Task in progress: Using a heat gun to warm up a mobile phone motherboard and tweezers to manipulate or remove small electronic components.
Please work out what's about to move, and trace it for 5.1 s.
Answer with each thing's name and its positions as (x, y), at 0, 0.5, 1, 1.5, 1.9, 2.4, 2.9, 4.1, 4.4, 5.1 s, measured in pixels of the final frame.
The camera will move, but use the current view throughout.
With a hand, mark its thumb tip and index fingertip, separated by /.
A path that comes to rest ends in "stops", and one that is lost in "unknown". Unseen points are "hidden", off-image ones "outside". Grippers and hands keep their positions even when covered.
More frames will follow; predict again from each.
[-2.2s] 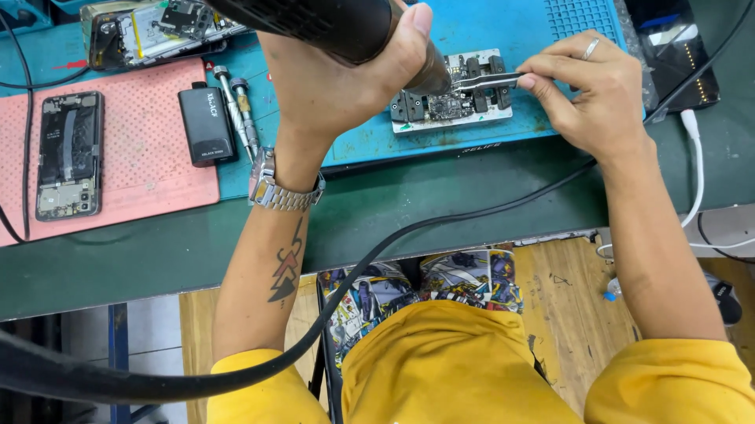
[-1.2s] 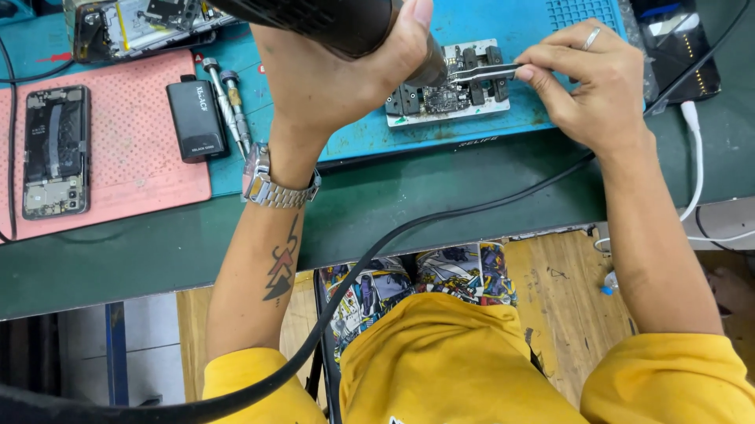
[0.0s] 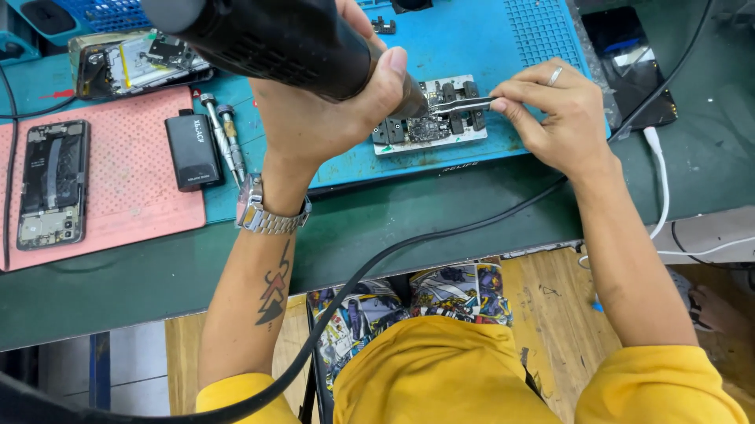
black heat gun: (316, 49) (317, 56) (322, 56) (326, 61) (328, 61) (322, 58) (319, 52) (290, 44) (301, 44) (300, 45)
metal tweezers: (480, 102) (480, 102) (482, 102) (482, 101) (483, 101) (492, 94) (528, 71) (467, 67) (475, 67) (468, 77)
left hand: (401, 51)/(374, 46) (400, 51)/(373, 43) (397, 48)/(373, 49) (401, 47)/(380, 84) (401, 47)/(380, 83) (399, 47)/(377, 68) (402, 50)/(378, 42) (375, 35)/(347, 30) (374, 30)/(360, 65) (371, 28)/(352, 72)
right hand: (495, 100)/(496, 95) (496, 98)/(497, 94) (497, 97)/(498, 93) (497, 96)/(499, 94) (498, 98)/(500, 93) (509, 90)/(510, 86) (545, 68)/(539, 65) (474, 74)/(471, 63) (481, 71)/(482, 59) (475, 80)/(475, 67)

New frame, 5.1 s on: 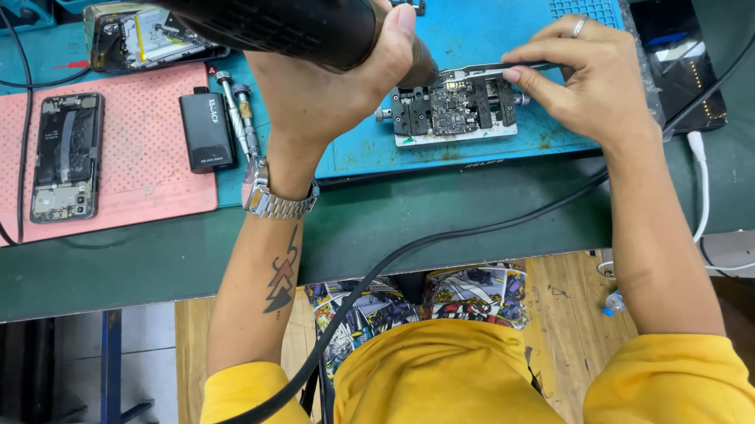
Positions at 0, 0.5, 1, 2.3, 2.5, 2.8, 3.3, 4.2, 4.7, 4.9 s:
black heat gun: (326, 26) (324, 28) (326, 29) (323, 28) (322, 27) (321, 26) (324, 25) (286, 15) (264, 15) (264, 14)
metal tweezers: (498, 68) (499, 68) (499, 68) (498, 70) (498, 70) (499, 69) (499, 68) (541, 51) (574, 50) (582, 43)
small black chip: hidden hidden hidden hidden hidden hidden hidden (478, 55) (516, 39) (520, 41)
left hand: (406, 9)/(380, 58) (408, 12)/(392, 49) (409, 11)/(390, 47) (410, 16)/(381, 22) (408, 13)/(390, 36) (412, 15)/(379, 8) (415, 16)/(385, 17) outside/(369, 11) outside outside/(348, 3)
right hand: (506, 72)/(507, 57) (508, 72)/(509, 58) (509, 72)/(510, 59) (509, 74)/(509, 60) (510, 73)/(510, 58) (510, 73)/(509, 58) (510, 71)/(511, 58) (553, 52)/(558, 42) (587, 49)/(592, 38) (595, 47)/(598, 37)

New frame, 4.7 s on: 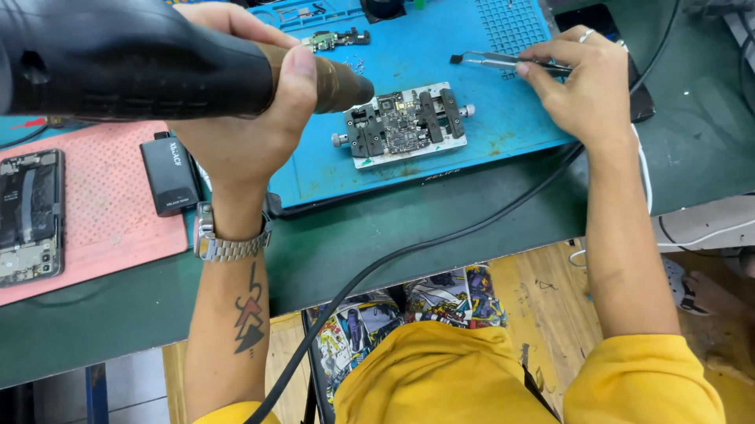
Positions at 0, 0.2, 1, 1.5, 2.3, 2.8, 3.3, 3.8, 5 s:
black heat gun: (201, 73) (201, 71) (242, 79) (239, 79) (241, 83) (243, 82) (242, 82) (247, 82) (249, 81)
metal tweezers: (512, 62) (519, 56) (464, 85) (439, 90) stops
left hand: (302, 38)/(279, 48) (301, 42)/(281, 52) (323, 56)/(311, 76) (320, 56)/(311, 76) (319, 55)/(316, 89) (322, 56)/(313, 80) (322, 55)/(312, 90) (327, 56)/(312, 86) (327, 58)/(309, 76)
right hand: (523, 60)/(526, 50) (530, 58)/(531, 49) (471, 81)/(473, 73) (451, 87)/(450, 80) stops

